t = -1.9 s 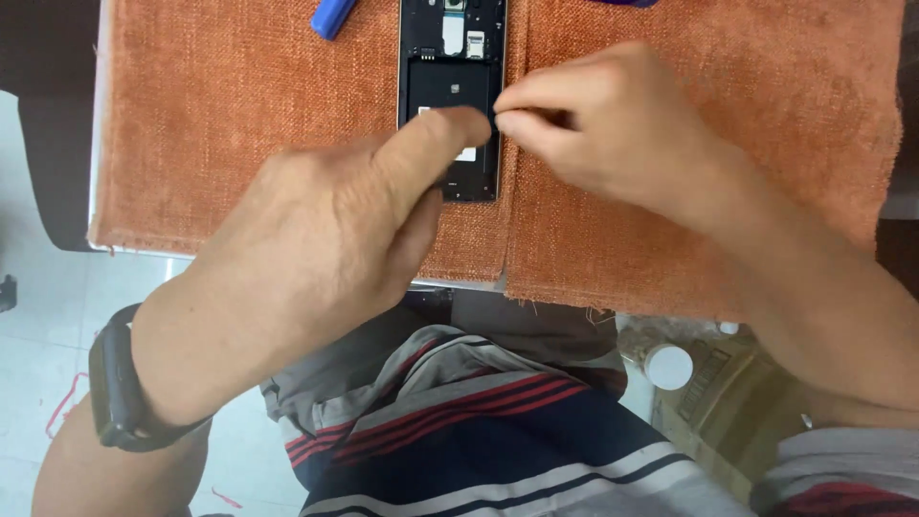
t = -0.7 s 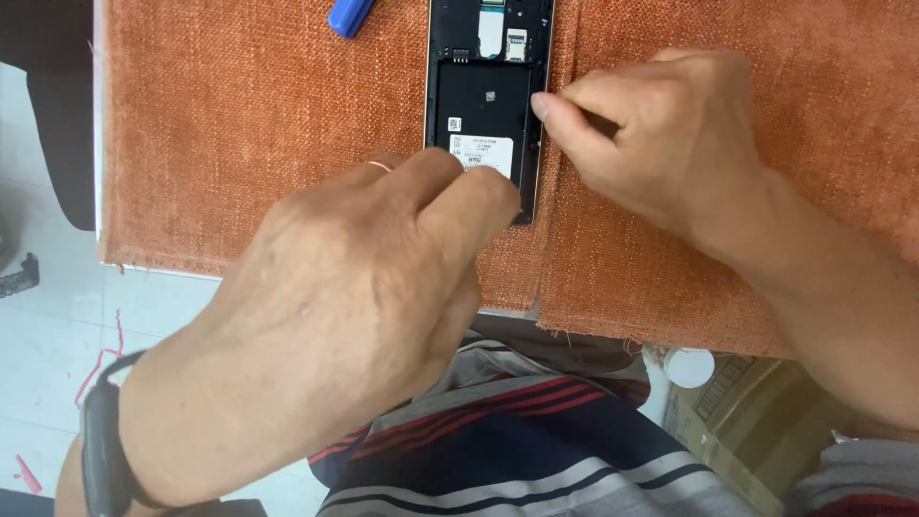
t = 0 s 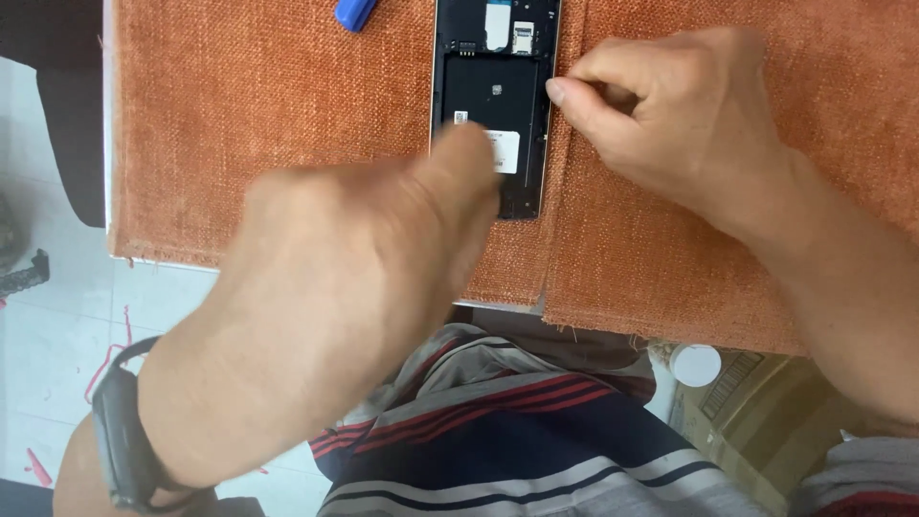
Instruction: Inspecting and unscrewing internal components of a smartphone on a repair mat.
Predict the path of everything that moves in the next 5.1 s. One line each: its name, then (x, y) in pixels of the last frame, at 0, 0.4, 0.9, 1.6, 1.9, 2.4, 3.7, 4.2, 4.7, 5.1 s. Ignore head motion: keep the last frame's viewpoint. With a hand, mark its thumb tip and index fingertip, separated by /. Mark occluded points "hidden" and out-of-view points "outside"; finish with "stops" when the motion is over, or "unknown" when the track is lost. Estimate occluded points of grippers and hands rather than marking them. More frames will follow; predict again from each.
left hand: (482, 188)/(442, 189) (477, 200)/(444, 210) (465, 203)/(478, 204) (469, 203)/(483, 195) (450, 195)/(490, 197) (446, 223)/(506, 210) (475, 202)/(463, 156) (425, 239)/(511, 204) (487, 192)/(481, 111) (474, 205)/(490, 132)
right hand: (565, 69)/(596, 110) (563, 75)/(596, 112) (560, 79)/(578, 108) (564, 77)/(583, 113) (560, 79)/(578, 108) (564, 82)/(575, 107) (540, 104)/(545, 106) (552, 82)/(556, 96) stops

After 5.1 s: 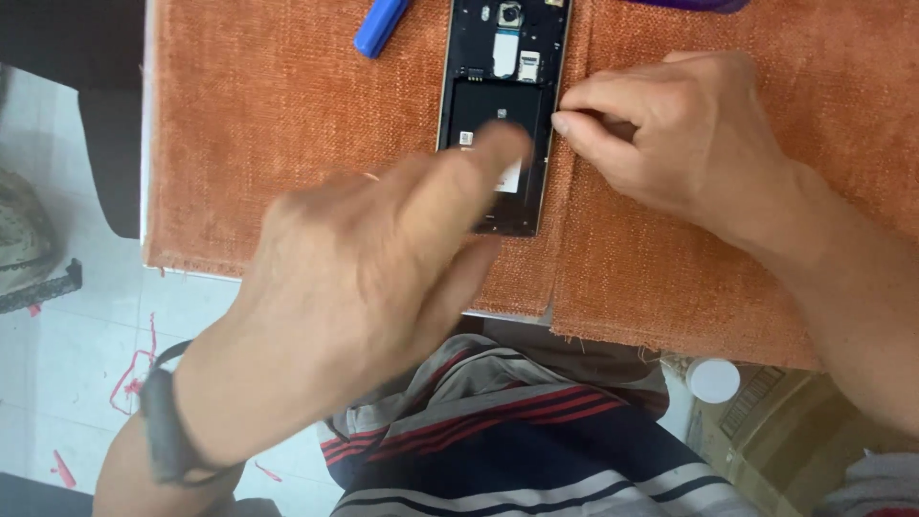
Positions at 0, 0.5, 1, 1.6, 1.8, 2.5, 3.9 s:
left hand: (484, 215)/(499, 147) (414, 242)/(479, 232) (494, 202)/(486, 196) (469, 229)/(496, 206) (479, 210)/(460, 223) (449, 227)/(467, 245) (412, 256)/(488, 243)

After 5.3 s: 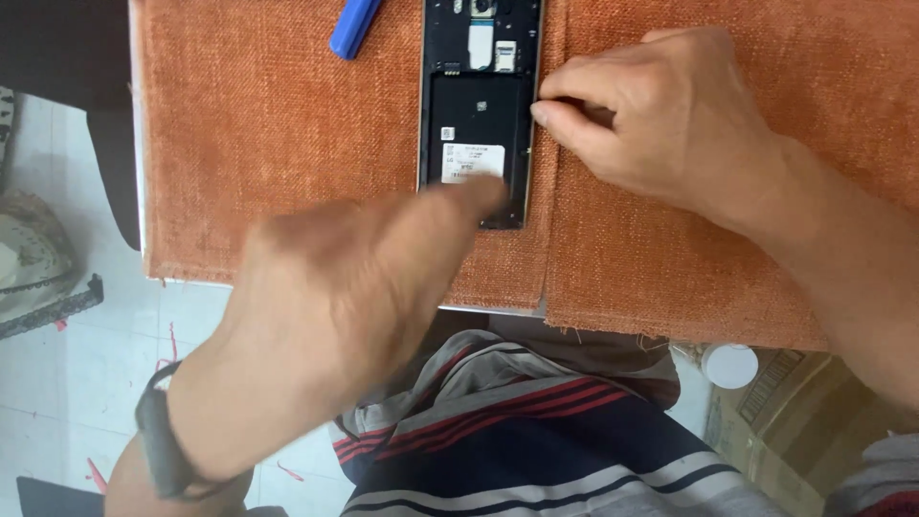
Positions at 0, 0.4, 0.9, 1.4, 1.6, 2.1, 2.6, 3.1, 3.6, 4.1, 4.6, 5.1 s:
small dark-handled screwdriver: hidden hidden hidden hidden (458, 187) hidden hidden hidden (472, 202) (459, 198) (446, 194) (461, 198)
left hand: (454, 224)/(487, 191) (443, 238)/(495, 202) (454, 214)/(481, 174) (429, 233)/(496, 194) (475, 191)/(442, 191) (423, 211)/(455, 204) (471, 194)/(438, 201) (428, 201)/(448, 218) (445, 218)/(445, 206) (457, 243)/(488, 173) (472, 211)/(411, 213) (414, 211)/(412, 240)

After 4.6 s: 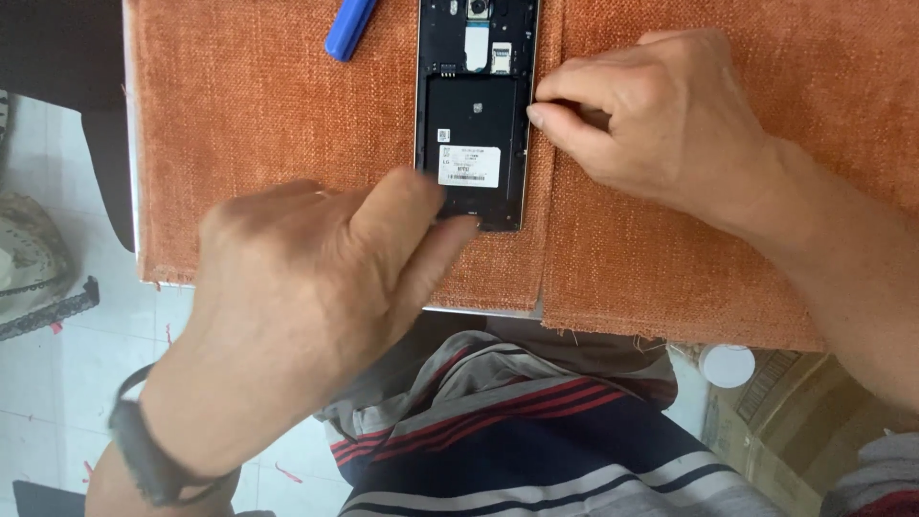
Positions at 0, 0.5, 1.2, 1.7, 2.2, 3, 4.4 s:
small dark-handled screwdriver: (441, 197) (456, 201) hidden hidden hidden (439, 216) hidden
left hand: (467, 213)/(405, 216) (409, 214)/(406, 244) (370, 252)/(416, 272) (414, 293)/(505, 267) (424, 247)/(494, 216) (446, 232)/(413, 228) (482, 209)/(453, 179)

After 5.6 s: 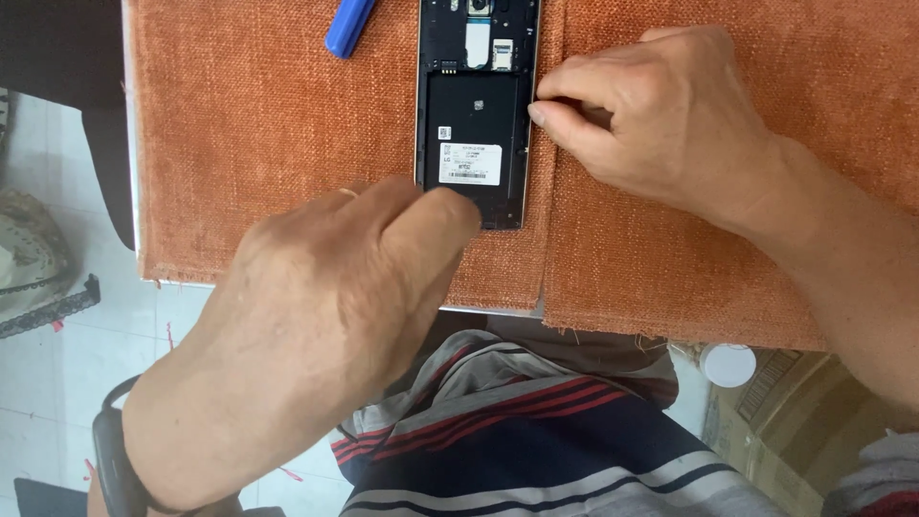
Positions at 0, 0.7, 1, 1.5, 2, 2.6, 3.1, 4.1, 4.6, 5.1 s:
small dark-handled screwdriver: hidden (452, 197) (451, 198) hidden hidden hidden hidden (457, 225) (468, 216) hidden
left hand: (416, 223)/(420, 262) (464, 210)/(404, 233) (445, 217)/(407, 233) (467, 218)/(420, 238) (446, 218)/(464, 210) (472, 229)/(444, 216) (439, 218)/(464, 214) (427, 251)/(462, 220) (462, 231)/(479, 192) (485, 229)/(477, 157)

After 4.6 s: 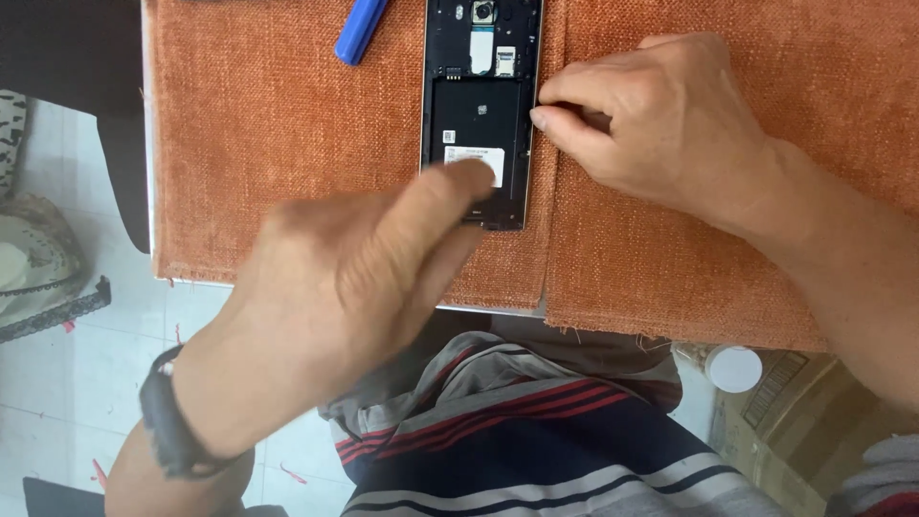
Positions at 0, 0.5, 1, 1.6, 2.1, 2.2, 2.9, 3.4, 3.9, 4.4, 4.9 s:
left hand: (463, 230)/(479, 192) (485, 228)/(477, 158) (459, 236)/(490, 164) (464, 220)/(477, 168) (472, 224)/(481, 171) (450, 238)/(496, 200) (443, 230)/(455, 226) (432, 236)/(460, 228) (425, 227)/(455, 211) (418, 229)/(476, 209) (447, 213)/(467, 193)

